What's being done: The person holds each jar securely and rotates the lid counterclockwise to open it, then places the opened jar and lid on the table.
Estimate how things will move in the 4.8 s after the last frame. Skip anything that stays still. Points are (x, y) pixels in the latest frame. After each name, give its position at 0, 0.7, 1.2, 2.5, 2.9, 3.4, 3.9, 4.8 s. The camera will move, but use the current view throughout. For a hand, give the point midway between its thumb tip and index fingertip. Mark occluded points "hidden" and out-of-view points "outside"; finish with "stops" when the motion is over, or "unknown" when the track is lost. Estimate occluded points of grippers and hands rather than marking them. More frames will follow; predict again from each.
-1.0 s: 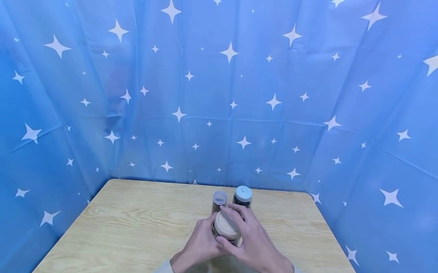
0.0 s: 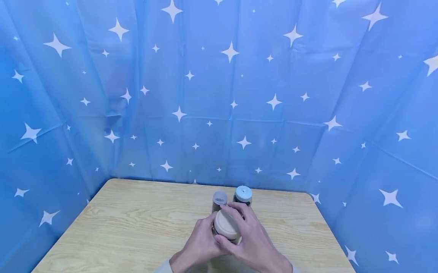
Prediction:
round beige lid: (227, 224) (228, 225) (229, 226) (232, 223) (236, 217) (247, 210) (257, 210) (264, 214)
right hand: (222, 222) (225, 226) (229, 232) (232, 229) (235, 221) (245, 212) (254, 207) (262, 212)

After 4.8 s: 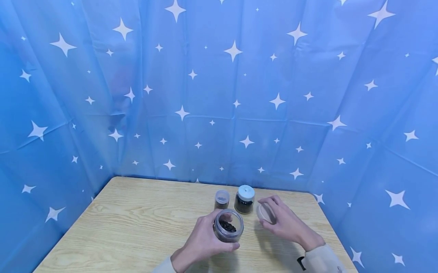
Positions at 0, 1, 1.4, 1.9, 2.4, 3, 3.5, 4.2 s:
wide clear jar with dark contents: (228, 227) (227, 225) (227, 224) (225, 223) (219, 221) (203, 215) (187, 211) (171, 209)
round beige lid: (266, 214) (271, 217) (271, 218) stops
left hand: (242, 231) (241, 229) (241, 228) (240, 228) (232, 224) (216, 218) (199, 212) (181, 210)
right hand: (265, 212) (269, 217) (269, 218) (269, 221) (268, 219) (272, 214) (266, 213) (251, 209)

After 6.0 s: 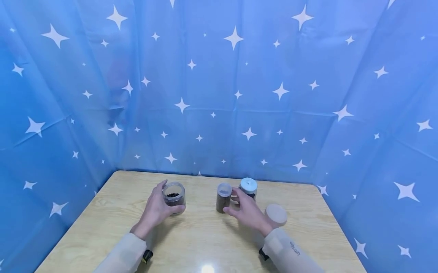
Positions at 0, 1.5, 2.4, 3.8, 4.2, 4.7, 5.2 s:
slim clear jar with brown contents: (224, 198) (225, 201) (228, 211) (228, 217) (229, 215) stops
left hand: (180, 194) (215, 198) (233, 205) (239, 212) (240, 210) (240, 208) (238, 203)
right hand: (232, 199) (230, 199) (229, 210) (229, 216) (230, 216) (228, 212) (226, 209)

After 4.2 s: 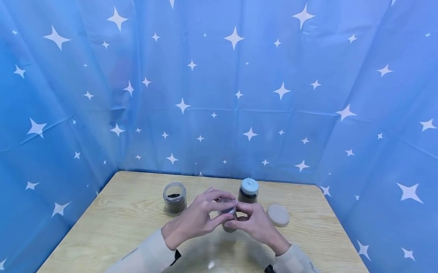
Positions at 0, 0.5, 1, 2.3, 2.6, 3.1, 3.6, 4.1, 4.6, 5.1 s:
slim clear jar with brown contents: (229, 217) (228, 216) (226, 213) (226, 225) (226, 224) (226, 223) (228, 223) (229, 224) (229, 225) (229, 227)
left hand: (240, 211) (240, 209) (238, 204) (236, 221) (237, 222) (239, 220) (241, 220) (242, 222) (244, 224) (240, 228)

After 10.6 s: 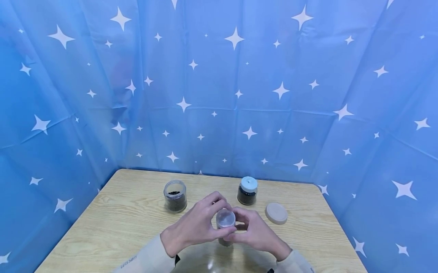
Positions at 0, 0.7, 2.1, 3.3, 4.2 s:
left hand: (238, 222) (235, 232) (240, 229) (242, 228) (237, 233)

